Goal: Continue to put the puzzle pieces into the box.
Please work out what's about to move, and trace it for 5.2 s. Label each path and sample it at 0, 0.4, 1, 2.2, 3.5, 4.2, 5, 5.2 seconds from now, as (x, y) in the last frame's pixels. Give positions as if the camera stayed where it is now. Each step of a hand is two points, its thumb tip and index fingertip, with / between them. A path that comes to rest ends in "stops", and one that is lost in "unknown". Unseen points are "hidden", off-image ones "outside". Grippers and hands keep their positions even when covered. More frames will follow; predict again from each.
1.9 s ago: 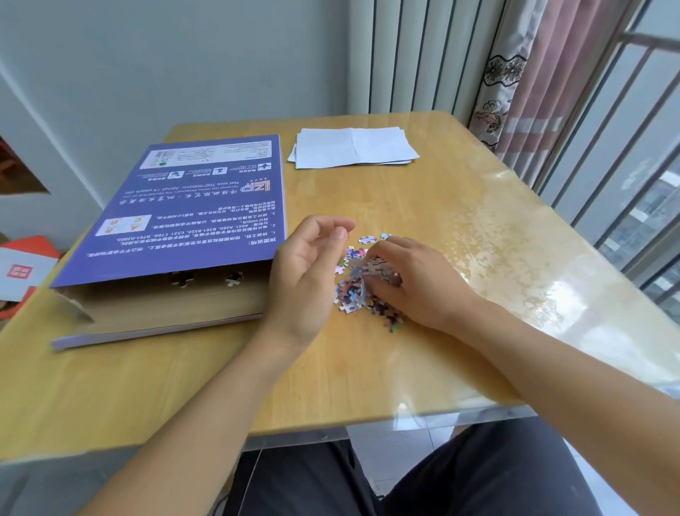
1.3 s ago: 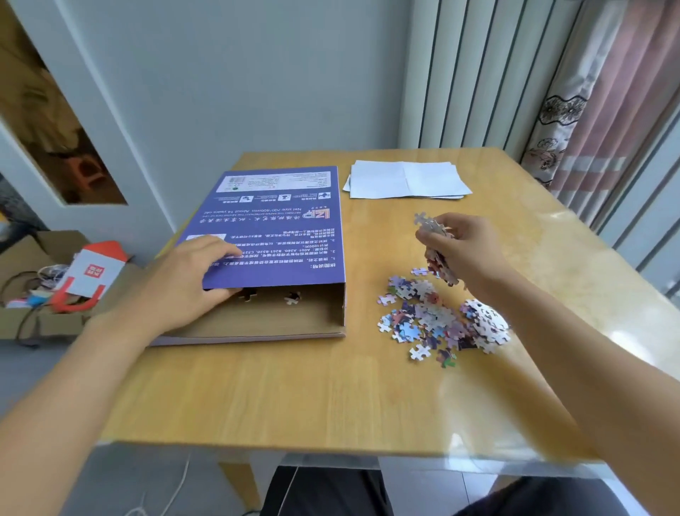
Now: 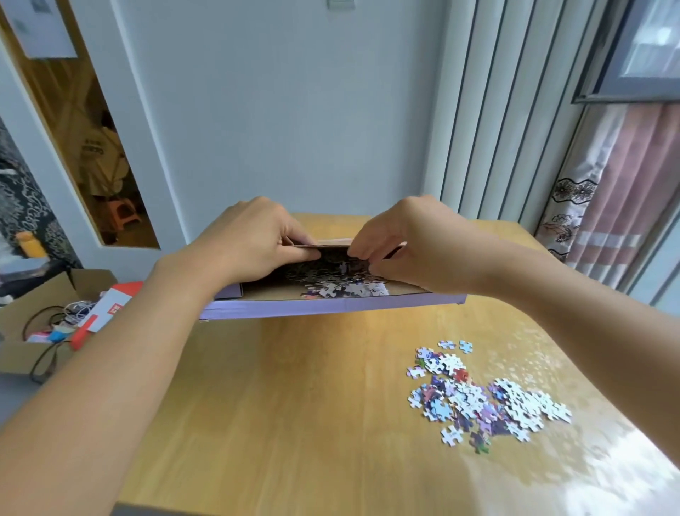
purple puzzle box: (324, 282) (316, 289) (339, 289) (329, 308) (329, 308) (329, 308) (353, 293) (354, 276)
handful of puzzle pieces: (342, 285) (334, 298) (326, 296) hidden hidden hidden hidden hidden
handful of puzzle pieces: hidden hidden hidden hidden (502, 402) (514, 392) (406, 272) (380, 271)
left hand: (317, 252)/(322, 246) (325, 258)/(327, 250) (338, 269)/(342, 263) (479, 393)/(458, 351) (477, 368)/(476, 354) (473, 351)/(486, 341) (336, 271)/(350, 261) (349, 245)/(361, 242)
right hand: (382, 260)/(353, 256) (367, 290)/(349, 297) (337, 304)/(332, 302) (453, 431)/(422, 376) (490, 444)/(491, 379) (504, 399)/(501, 387) (392, 271)/(386, 252) (387, 262)/(354, 264)

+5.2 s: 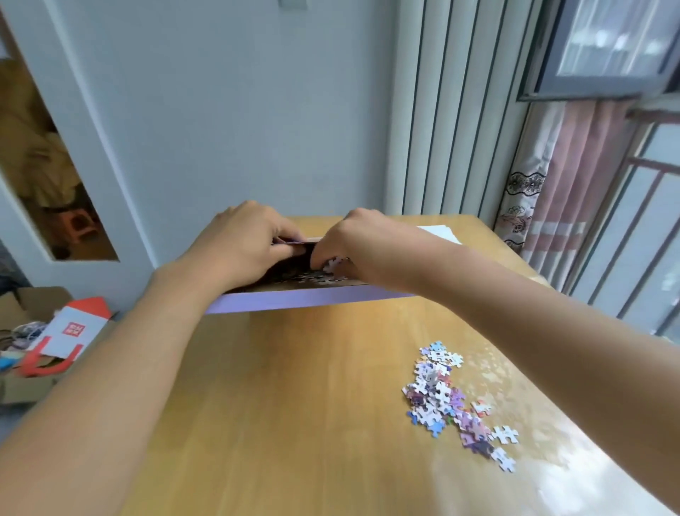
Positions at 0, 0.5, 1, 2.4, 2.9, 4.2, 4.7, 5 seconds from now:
purple puzzle box: (306, 277) (313, 276) (317, 283) (295, 305) stops
handful of puzzle pieces: (331, 269) (328, 281) (310, 284) hidden hidden hidden hidden hidden
handful of puzzle pieces: hidden hidden hidden hidden (459, 400) (481, 342) (420, 370) (392, 361)
left hand: (300, 245)/(313, 242) (302, 248)/(310, 243) (313, 262)/(320, 254) (484, 452)/(440, 370) (484, 443)/(460, 381) (423, 332)/(444, 348) (411, 343)/(436, 345) (390, 339)/(409, 331)
right hand: (337, 260)/(305, 264) (370, 278)/(349, 285) (321, 293)/(324, 293) (515, 462)/(483, 371) (468, 434)/(464, 368) (485, 346)/(481, 349) (462, 331)/(443, 310) (433, 447)/(420, 361)

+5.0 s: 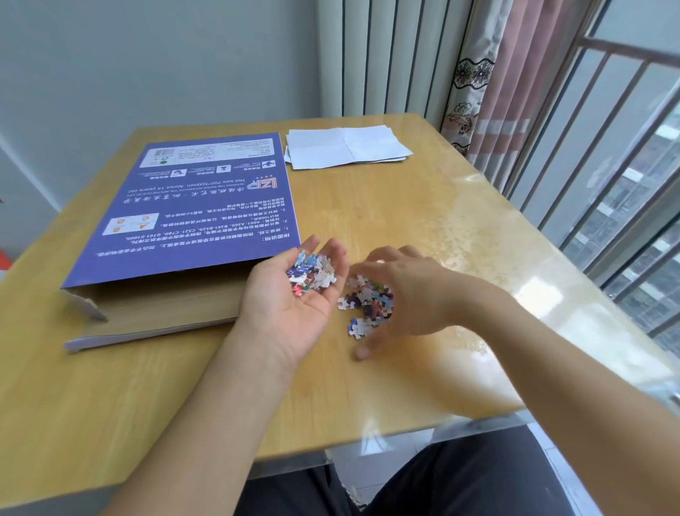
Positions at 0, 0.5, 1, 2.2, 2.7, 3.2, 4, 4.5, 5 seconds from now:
purple puzzle box: (194, 226) (194, 226) (194, 226) (194, 226) (194, 226) (182, 213) (169, 171) (176, 191) (194, 235)
handful of puzzle pieces: (310, 273) (315, 294) (321, 306) (326, 298) (253, 295) (214, 292) (204, 162) hidden hidden
small bunch of puzzle pieces: (370, 296) (373, 288) (375, 297) (318, 235) hidden hidden hidden hidden hidden
left hand: (305, 249)/(328, 239) (315, 265)/(332, 254) (313, 277)/(336, 270) (308, 274)/(334, 261) (230, 274)/(260, 257) (200, 270)/(218, 258) (109, 61)/(168, 142) (271, 261)/(250, 204) (242, 316)/(265, 302)
right hand: (355, 355)/(347, 271) (364, 308)/(358, 271) (385, 331)/(373, 285) (314, 250)/(320, 238) (251, 258)/(252, 240) (260, 215)/(254, 221) (245, 114)/(235, 128) (265, 160)/(259, 165) (319, 249)/(303, 222)

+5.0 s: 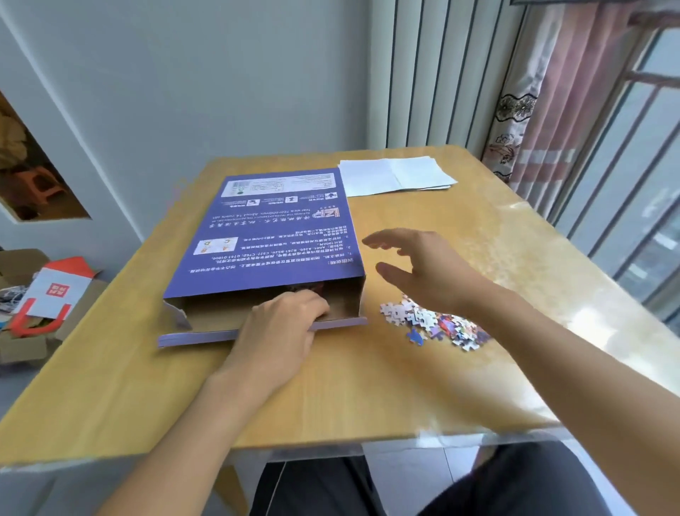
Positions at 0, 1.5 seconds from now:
handful of puzzle pieces: (436, 323) (444, 339)
left hand: (311, 320)/(330, 309) (424, 318)/(425, 299)
right hand: (379, 265)/(365, 242) (426, 353)/(425, 326)

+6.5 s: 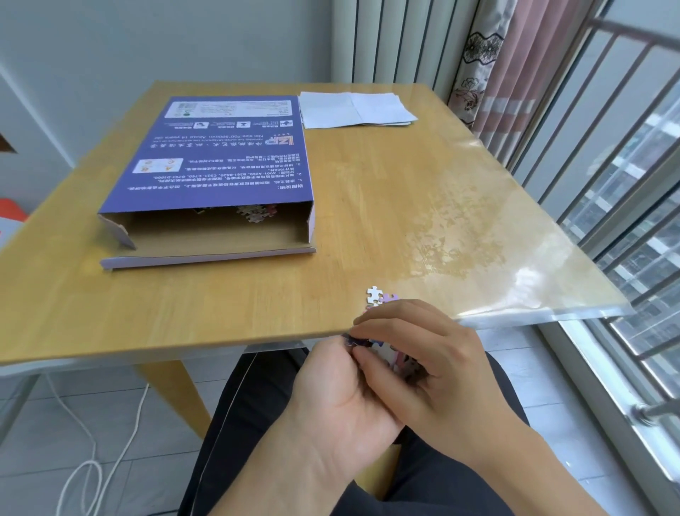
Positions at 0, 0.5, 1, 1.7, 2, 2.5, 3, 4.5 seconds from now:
purple puzzle box: (218, 170) (218, 170) (218, 170) (208, 124) (211, 102) (215, 124) (213, 124) (229, 170)
handful of puzzle pieces: (388, 354) (275, 229) (267, 238) (237, 126) (273, 217) stops
right hand: (364, 342)/(355, 334) (243, 228)/(234, 221) (295, 200)/(263, 172) (295, 83)/(295, 96) (296, 55)/(278, 73) (297, 80)/(279, 87) (298, 80)/(277, 87) (389, 291)/(389, 287)

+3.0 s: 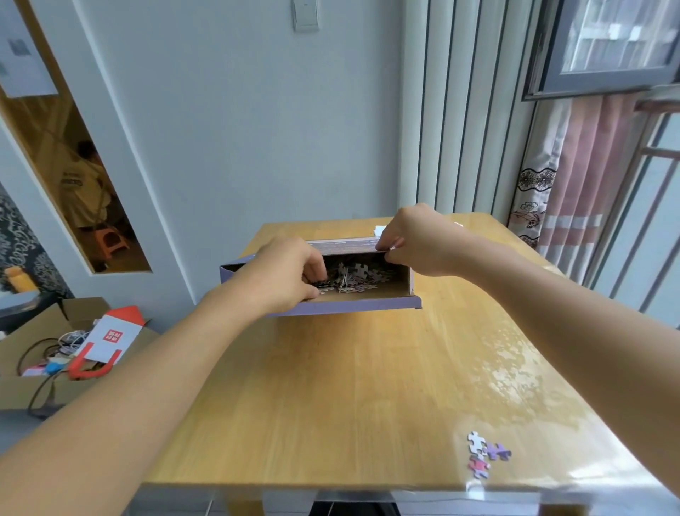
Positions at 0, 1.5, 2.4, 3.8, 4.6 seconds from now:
purple puzzle box: (324, 275) (330, 307) stops
pink puzzle piece: (478, 466) hidden (434, 427) (434, 428) (366, 396)
purple puzzle piece: (498, 452) hidden (461, 432) (458, 431) (408, 394)
left hand: (314, 291)/(325, 280) (472, 459)/(463, 454) (450, 437)/(441, 406) (447, 438)/(440, 410) (333, 369)/(329, 365)
right hand: (397, 249)/(379, 252) (492, 442)/(491, 436) (463, 436)/(462, 425) (464, 442)/(441, 415) (403, 365)/(400, 375)

